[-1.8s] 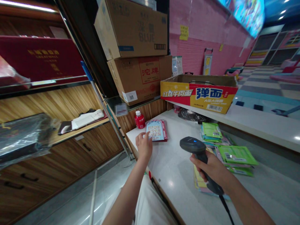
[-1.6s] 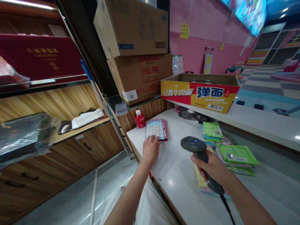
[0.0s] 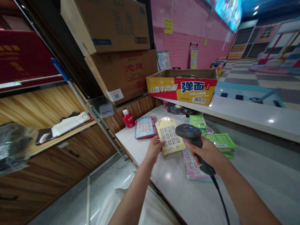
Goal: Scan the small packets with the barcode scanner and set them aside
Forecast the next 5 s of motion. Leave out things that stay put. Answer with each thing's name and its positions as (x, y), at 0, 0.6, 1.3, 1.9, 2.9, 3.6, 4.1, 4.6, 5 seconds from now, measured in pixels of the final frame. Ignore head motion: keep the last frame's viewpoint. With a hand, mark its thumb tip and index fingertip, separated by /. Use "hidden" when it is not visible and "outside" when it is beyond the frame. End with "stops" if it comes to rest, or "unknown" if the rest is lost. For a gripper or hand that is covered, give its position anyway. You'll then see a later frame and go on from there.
black barcode scanner: (196, 142) (187, 151) (184, 152) (188, 149) (198, 142) (200, 142) (199, 142) (199, 142) (196, 144)
yellow sticker packet: (170, 136) (151, 129) (151, 130) (144, 128) stops
pink sticker packet: (193, 165) (193, 165) (193, 165) (193, 165) (193, 165) (188, 157) (187, 157) (191, 159) (165, 134)
left hand: (166, 141)/(164, 139) (149, 137)/(148, 136) (149, 137)/(148, 136) (137, 131)/(135, 129) (182, 153)/(179, 144) (187, 164)/(173, 153) (190, 167)/(174, 154) (190, 172)/(179, 153) (160, 139)/(159, 138)
right hand: (184, 143)/(189, 144) (176, 152)/(181, 152) (175, 152)/(180, 153) (177, 150)/(182, 150) (186, 141)/(191, 143) (188, 140)/(192, 141) (187, 141)/(191, 141) (187, 142)/(192, 142) (184, 143)/(188, 144)

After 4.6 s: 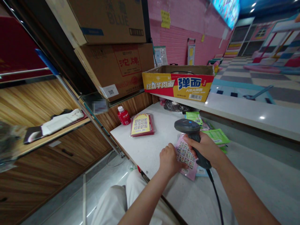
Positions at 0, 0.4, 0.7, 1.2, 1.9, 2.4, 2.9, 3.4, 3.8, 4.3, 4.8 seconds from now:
black barcode scanner: (194, 139) (191, 141) (182, 148) (179, 151) (182, 148) (182, 147) (190, 141) (198, 137) (197, 136) (197, 137) (194, 140)
pink sticker packet: (186, 156) (160, 132) (143, 127) (142, 127) (137, 121) (140, 124) (138, 124) (141, 124) stops
light blue sticker packet: (202, 172) (202, 172) (202, 172) (202, 172) (202, 172) (202, 172) (202, 172) (202, 172) (188, 154) (189, 154) (163, 132)
left hand: (186, 168)/(175, 150) (156, 136)/(155, 136) (143, 135)/(141, 135) (143, 136)/(142, 136) (131, 125)/(128, 123) (144, 135)/(144, 131) (151, 138)/(151, 132) (201, 173)/(181, 145) (186, 164)/(175, 148) (184, 164)/(175, 154) (159, 139)/(155, 137)
right hand: (183, 139)/(187, 139) (180, 140)/(184, 141) (171, 148)/(175, 148) (169, 151)/(173, 152) (171, 148)/(175, 148) (172, 147)/(177, 148) (179, 140)/(184, 142) (186, 134)/(191, 137) (186, 135)/(190, 136) (186, 135)/(190, 136) (182, 138)/(186, 140)

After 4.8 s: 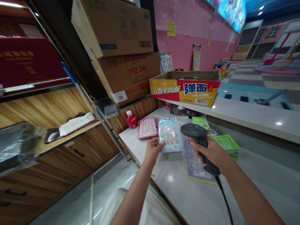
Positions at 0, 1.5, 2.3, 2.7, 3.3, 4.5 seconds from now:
black barcode scanner: (202, 144) (186, 155) (189, 151) (191, 150) (206, 141) (204, 143)
light blue sticker packet: (170, 135) (153, 131) (145, 128) (145, 127) (148, 127) (148, 127)
purple sticker packet: (196, 162) (196, 162) (196, 162) (196, 162) (199, 157) (191, 158)
left hand: (166, 142)/(162, 140) (153, 140)/(150, 139) (140, 131)/(138, 129) (151, 141)/(152, 134) (207, 170)/(190, 148) (186, 166)/(176, 151)
right hand: (189, 142)/(193, 144) (176, 155)/(180, 156) (178, 151)/(184, 151) (180, 148)/(185, 150) (194, 139)/(199, 142) (192, 141)/(197, 143)

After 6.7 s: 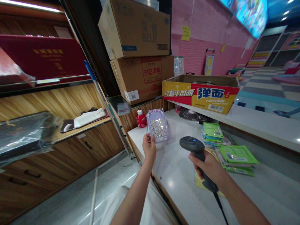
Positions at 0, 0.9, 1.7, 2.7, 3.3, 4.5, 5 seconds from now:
black barcode scanner: (199, 157) (205, 155) (224, 146) (205, 154) (199, 159) (206, 153) (205, 151)
yellow sticker packet: (201, 176) (201, 176) (209, 164) (169, 131) (167, 129) (157, 127) (157, 126)
left hand: (153, 136)/(152, 134) (162, 140)/(162, 135) (218, 183)/(200, 152) (164, 137)/(162, 138) (163, 139)/(161, 138) (151, 132)/(151, 128) (166, 138)/(166, 133)
right hand: (188, 155)/(192, 157) (192, 151)/(197, 155) (209, 142)/(213, 146) (193, 152)/(196, 152) (188, 157)/(192, 157) (195, 150)/(198, 154) (194, 149)/(197, 151)

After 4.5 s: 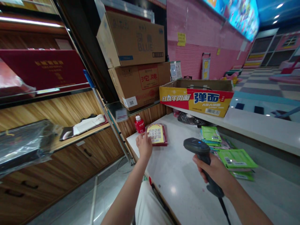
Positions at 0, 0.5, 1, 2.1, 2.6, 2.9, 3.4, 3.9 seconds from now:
black barcode scanner: (204, 160) (203, 158) (237, 150) (212, 158) (211, 159) (211, 159) (216, 156) (219, 154)
small green packet: (210, 134) (210, 134) (210, 134) (177, 136) (177, 136) (178, 139) (178, 143) (175, 134)
left hand: (150, 138)/(150, 134) (164, 144)/(165, 140) (196, 139)/(198, 139) (175, 140)/(173, 140) (175, 142)/(173, 141) (175, 141)/(173, 141) (176, 150)/(176, 146) (185, 148)/(181, 141)
right hand: (193, 157)/(197, 161) (192, 156)/(196, 157) (220, 145)/(228, 152) (200, 156)/(204, 156) (198, 156)/(205, 159) (199, 155)/(205, 158) (203, 153)/(209, 157) (206, 151)/(211, 154)

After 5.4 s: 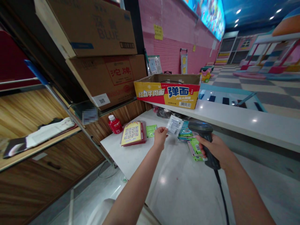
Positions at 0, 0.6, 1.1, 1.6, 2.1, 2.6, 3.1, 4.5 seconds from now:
black barcode scanner: (206, 139) (188, 157) (187, 156) (186, 153) (189, 151) (190, 150) (202, 144) (184, 151)
small silver-white packet: (174, 125) (157, 142) (157, 143) (156, 146) (155, 146) (151, 137) (150, 135) hidden
small turquoise packet: (185, 129) (185, 129) (185, 129) (185, 129) (185, 129) (185, 129) (185, 129) (151, 135)
left hand: (169, 128)/(168, 131) (153, 140)/(153, 142) (152, 141)/(153, 141) (152, 142)/(152, 144) (156, 154)/(158, 147) (155, 145)/(157, 141) (157, 144)/(160, 138) (151, 141)/(149, 140)
right hand: (193, 137)/(200, 142) (180, 162)/(183, 161) (178, 162)/(182, 161) (178, 157)/(182, 157) (179, 152)/(183, 155) (180, 151)/(184, 153) (190, 143)/(197, 147) (174, 151)/(179, 152)

